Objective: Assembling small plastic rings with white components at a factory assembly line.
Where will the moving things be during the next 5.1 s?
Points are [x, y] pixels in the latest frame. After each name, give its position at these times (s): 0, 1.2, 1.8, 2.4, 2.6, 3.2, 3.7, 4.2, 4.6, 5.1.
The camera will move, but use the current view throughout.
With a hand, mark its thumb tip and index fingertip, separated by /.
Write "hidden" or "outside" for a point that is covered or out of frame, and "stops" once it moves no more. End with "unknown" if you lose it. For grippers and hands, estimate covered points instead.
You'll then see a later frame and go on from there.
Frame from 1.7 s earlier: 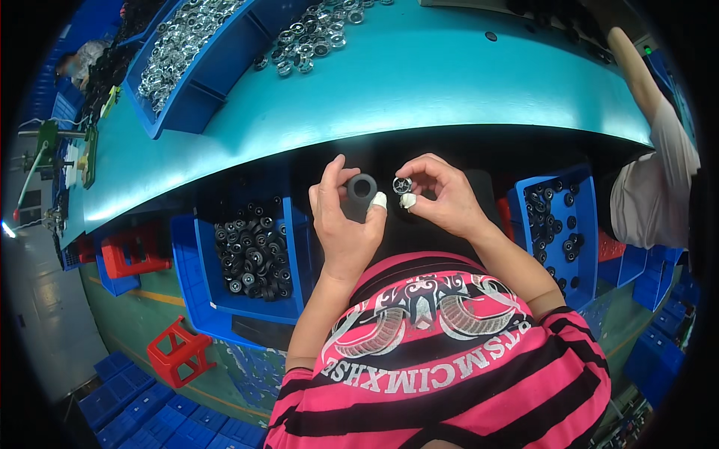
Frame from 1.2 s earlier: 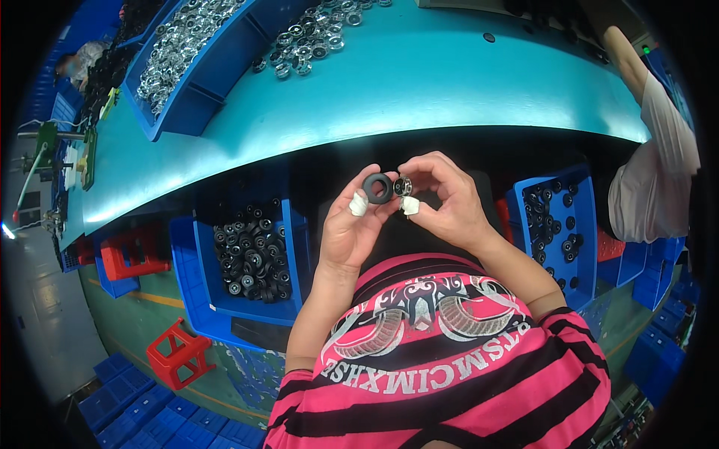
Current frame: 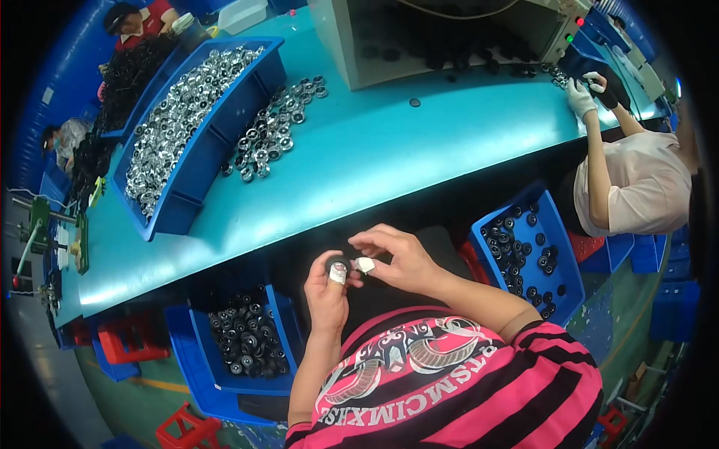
left hand: [339, 266]/[340, 254] [352, 266]/[346, 244] [363, 270]/[346, 241] [302, 278]/[287, 258] [308, 279]/[297, 258] [317, 278]/[312, 260] [322, 283]/[320, 268] [320, 288]/[320, 275] [318, 295]/[319, 284] [336, 286]/[337, 275]
right hand: [362, 269]/[353, 248] [367, 263]/[350, 251] [366, 260]/[350, 250] [369, 64]/[366, 55] [361, 31]/[365, 19] [352, 25]/[363, 15] [341, 28]/[348, 15] [335, 30]/[342, 17] [348, 47]/[350, 34] [383, 129]/[381, 100]

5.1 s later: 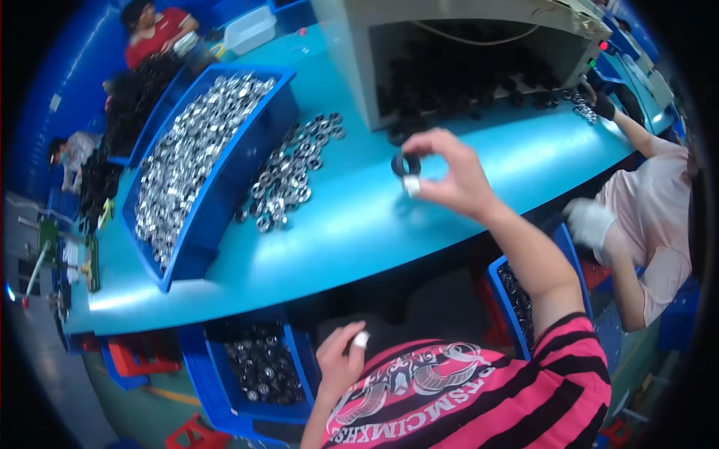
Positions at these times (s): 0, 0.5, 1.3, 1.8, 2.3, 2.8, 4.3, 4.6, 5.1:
black rubber tire ring: [406, 165] [348, 300] [344, 315] [355, 317] [358, 317] [360, 315] [361, 320] stops
chrome wheel hub: [338, 132] [338, 132] [357, 176] [387, 319] [390, 316] [384, 314] [364, 323] stops
left hand: [358, 334]/[359, 324] [325, 305]/[341, 280] [318, 316]/[337, 294] [330, 320]/[347, 298] [333, 318]/[350, 311] [337, 318]/[350, 306] [362, 321]/[358, 308] [361, 319]/[357, 309] [362, 317]/[363, 300]
right hand: [410, 185]/[408, 150] [361, 273]/[345, 251] [360, 183]/[354, 170] [393, 326]/[380, 312] [393, 324]/[386, 306] [385, 323]/[381, 304] [378, 333]/[366, 314] [377, 339]/[365, 319] [381, 328]/[366, 314]

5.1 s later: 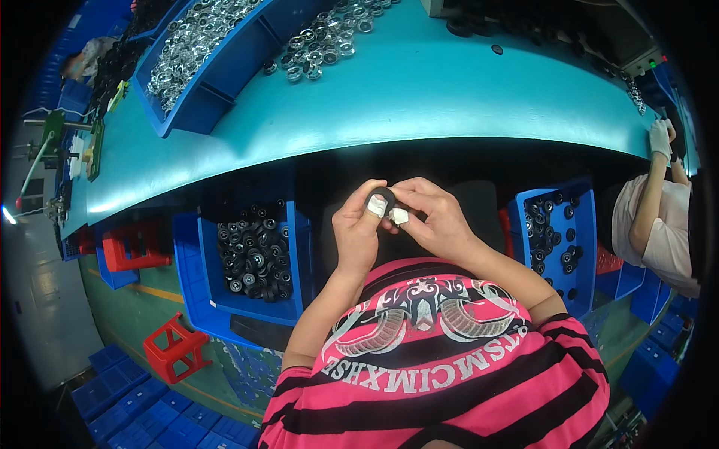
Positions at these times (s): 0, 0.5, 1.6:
left hand: [380, 198]/[385, 180] [392, 206]/[385, 174] [362, 194]/[365, 163]
right hand: [401, 214]/[388, 193] [411, 204]/[394, 186] [411, 151]/[400, 138]

